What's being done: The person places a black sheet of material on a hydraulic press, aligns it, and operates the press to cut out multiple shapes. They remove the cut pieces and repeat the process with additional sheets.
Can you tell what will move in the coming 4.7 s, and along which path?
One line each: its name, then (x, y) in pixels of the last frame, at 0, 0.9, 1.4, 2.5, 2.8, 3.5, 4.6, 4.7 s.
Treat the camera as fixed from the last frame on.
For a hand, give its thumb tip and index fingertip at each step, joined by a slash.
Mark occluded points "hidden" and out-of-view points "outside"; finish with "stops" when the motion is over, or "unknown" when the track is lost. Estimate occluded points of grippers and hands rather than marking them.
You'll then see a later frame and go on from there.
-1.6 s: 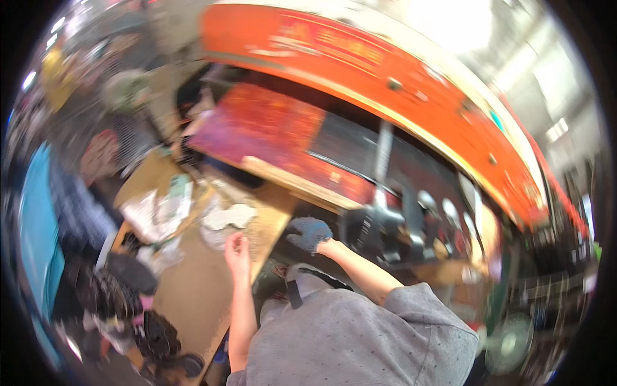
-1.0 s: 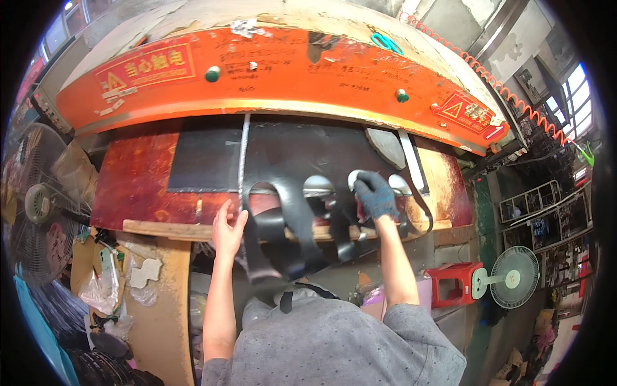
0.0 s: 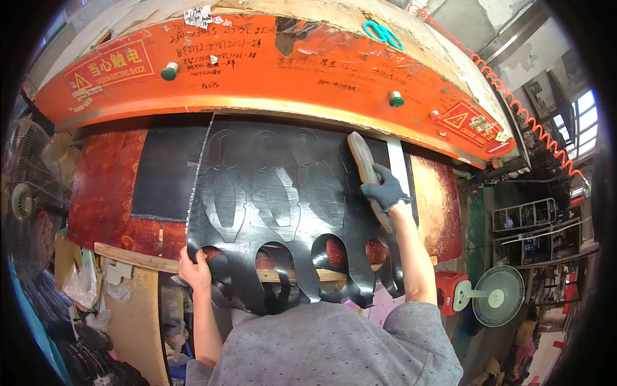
black sheet with cut-out holes: (297, 227) (279, 232) (280, 230) (275, 206) (257, 211) (266, 233) (238, 216) (238, 217)
gray sole-shaped pad: (369, 179) (426, 211) (423, 222) stops
bunch of black cut pieces: (275, 193) (275, 193) (275, 193) (290, 197) (254, 202) (302, 133) (285, 184) (284, 188)
left hand: (198, 249)/(193, 245) (203, 232)/(204, 226) (201, 236)/(204, 229) (260, 223)/(243, 215) (266, 217)/(262, 207) (237, 229)/(221, 218) (289, 210)/(283, 204) (286, 212)/(276, 205)
right hand: (362, 187)/(376, 165) (387, 189)/(398, 176) (245, 243)/(216, 197) (294, 209)/(276, 185) (296, 221)/(264, 190) (334, 146)/(338, 127) (296, 215)/(295, 183) (297, 207)/(294, 184)

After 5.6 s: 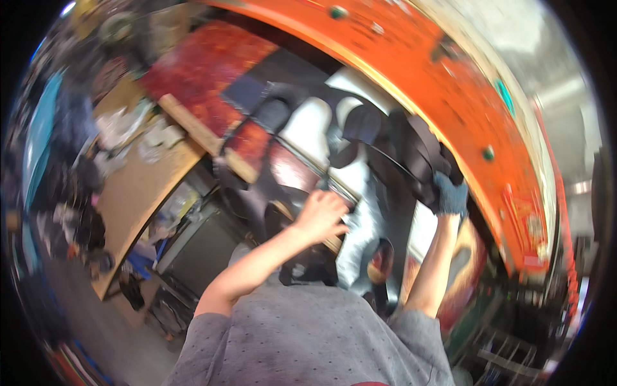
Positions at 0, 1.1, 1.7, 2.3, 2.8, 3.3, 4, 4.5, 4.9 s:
black sheet with cut-out holes: (313, 193) (328, 193) (323, 192) (328, 191) (327, 180) (334, 193) (303, 236) (314, 340) (341, 364)
bunch of black cut pieces: (405, 150) (382, 183) (430, 179) (408, 36) (231, 79) (231, 79) (231, 79) hidden hidden
left hand: (344, 230)/(344, 209) (372, 206)/(373, 201) (356, 214)/(345, 206) (367, 216)/(358, 207) (368, 221)/(363, 213) (341, 234)/(335, 223) (288, 252)/(302, 249) (335, 325)/(335, 331) outside
right hand: (439, 174)/(442, 164) (389, 216)/(399, 199) (451, 200)/(455, 183) (447, 35)/(450, 27) (334, 156)/(348, 134) (396, 241)/(392, 240) (317, 363)/(332, 355) outside outside

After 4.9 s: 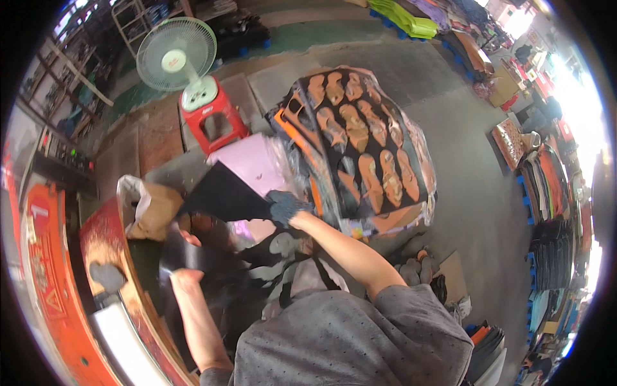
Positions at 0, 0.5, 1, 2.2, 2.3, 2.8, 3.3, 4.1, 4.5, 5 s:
black sheet with cut-out holes: (227, 232) outside (366, 130) (353, 134) (353, 133) (332, 135) stops
left hand: (166, 229)/(174, 221) outside (397, 196)/(399, 195) (359, 186)/(358, 167) (354, 186)/(354, 166) (355, 179)/(351, 169) (439, 182)/(434, 181) (433, 197)/(432, 198) (429, 154)/(429, 153) (413, 103)/(412, 103)
right hand: (274, 209)/(268, 205) outside (382, 293)/(379, 290) (412, 333)/(409, 335) (418, 334)/(416, 335) (469, 276)/(467, 276) (507, 269)/(505, 271) (499, 186)/(496, 188) (498, 168)/(498, 170) (466, 106)/(466, 108)

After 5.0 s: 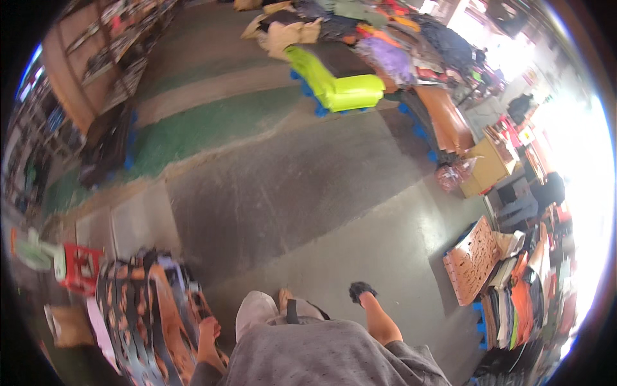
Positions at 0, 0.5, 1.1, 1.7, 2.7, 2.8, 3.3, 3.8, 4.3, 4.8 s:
glossy uncut black sheet: (339, 60) (339, 60) (339, 60) (339, 60) (345, 43) (347, 40) (343, 52) (319, 84) (307, 210) (412, 382)
left hand: (214, 321)/(214, 319) (223, 181)/(223, 182) (299, 96)/(299, 96) (339, 87)/(337, 90) (351, 46)/(349, 51) (352, 41)/(350, 47) (353, 20)/(343, 27) (374, 42)/(366, 48) (427, 169)/(411, 198) outside
right hand: (352, 296)/(353, 297) (346, 227)/(346, 231) (357, 159)/(356, 162) (385, 124)/(383, 126) (393, 106)/(392, 109) (393, 105)/(392, 108) (378, 62)/(375, 63) (329, 71)/(325, 74) (247, 170)/(238, 174) (258, 280)/(256, 277)

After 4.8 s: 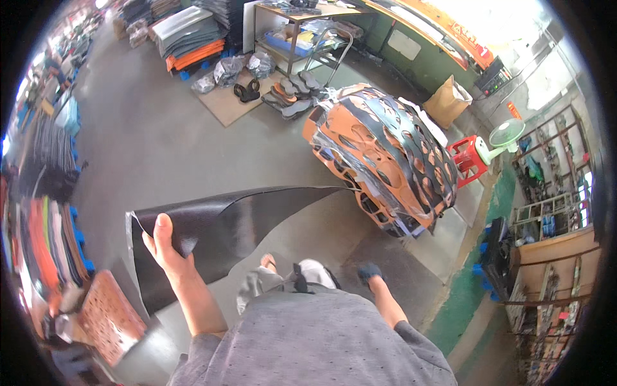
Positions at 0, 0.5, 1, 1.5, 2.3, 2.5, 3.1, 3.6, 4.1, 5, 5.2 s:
glossy uncut black sheet: (217, 232) (228, 39) outside outside (421, 37) (426, 41) (398, 62) (403, 60) (407, 74) (393, 67) (393, 65)
left hand: (161, 218)/(152, 206) (167, 37)/(162, 26) outside outside outside outside (378, 26)/(375, 30) (380, 36)/(378, 39) outside (370, 3)/(368, 3) (370, 3)/(368, 3)
right hand: (359, 271)/(360, 271) (350, 193)/(350, 196) (328, 111)/(328, 112) (370, 65)/(363, 65) (416, 52)/(413, 54) (430, 65)/(428, 68) (436, 68)/(436, 71) (437, 56)/(436, 60) (431, 51)/(433, 57) (414, 45)/(416, 50) (413, 44)/(414, 48)

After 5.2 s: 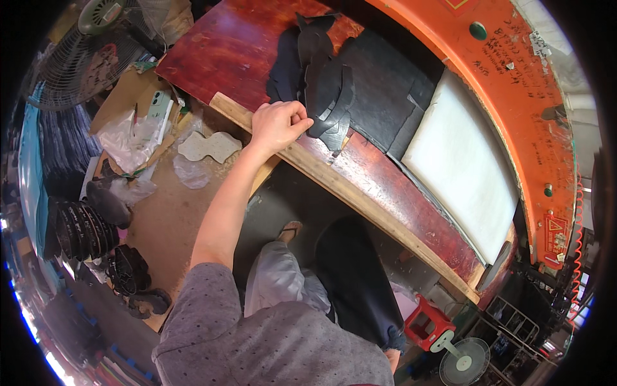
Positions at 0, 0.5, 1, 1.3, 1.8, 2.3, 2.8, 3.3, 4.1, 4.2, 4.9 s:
glossy uncut black sheet: (357, 280) (360, 289) (379, 331) (368, 350) (393, 328) (361, 336) (393, 359) (483, 304) (453, 238) (459, 241) (438, 198)
left hand: (309, 122)/(298, 122) (313, 221)/(310, 220) (366, 282)/(367, 274) (381, 347)/(382, 338) (346, 381)/(354, 377) (355, 273)/(356, 260) (398, 302)/(403, 300) (547, 282)/(567, 287) (361, 153)/(347, 153) (381, 137)/(369, 138) (372, 192)/(361, 173)
right hand: (391, 327)/(392, 326) (397, 330)/(396, 328) (402, 383)/(402, 377) (388, 357)/(390, 353) (388, 345)/(388, 341) (367, 385)/(374, 382) outside/(401, 384) (432, 331)/(434, 323) (463, 308)/(463, 301) (475, 299)/(474, 292) (489, 259)/(489, 263)

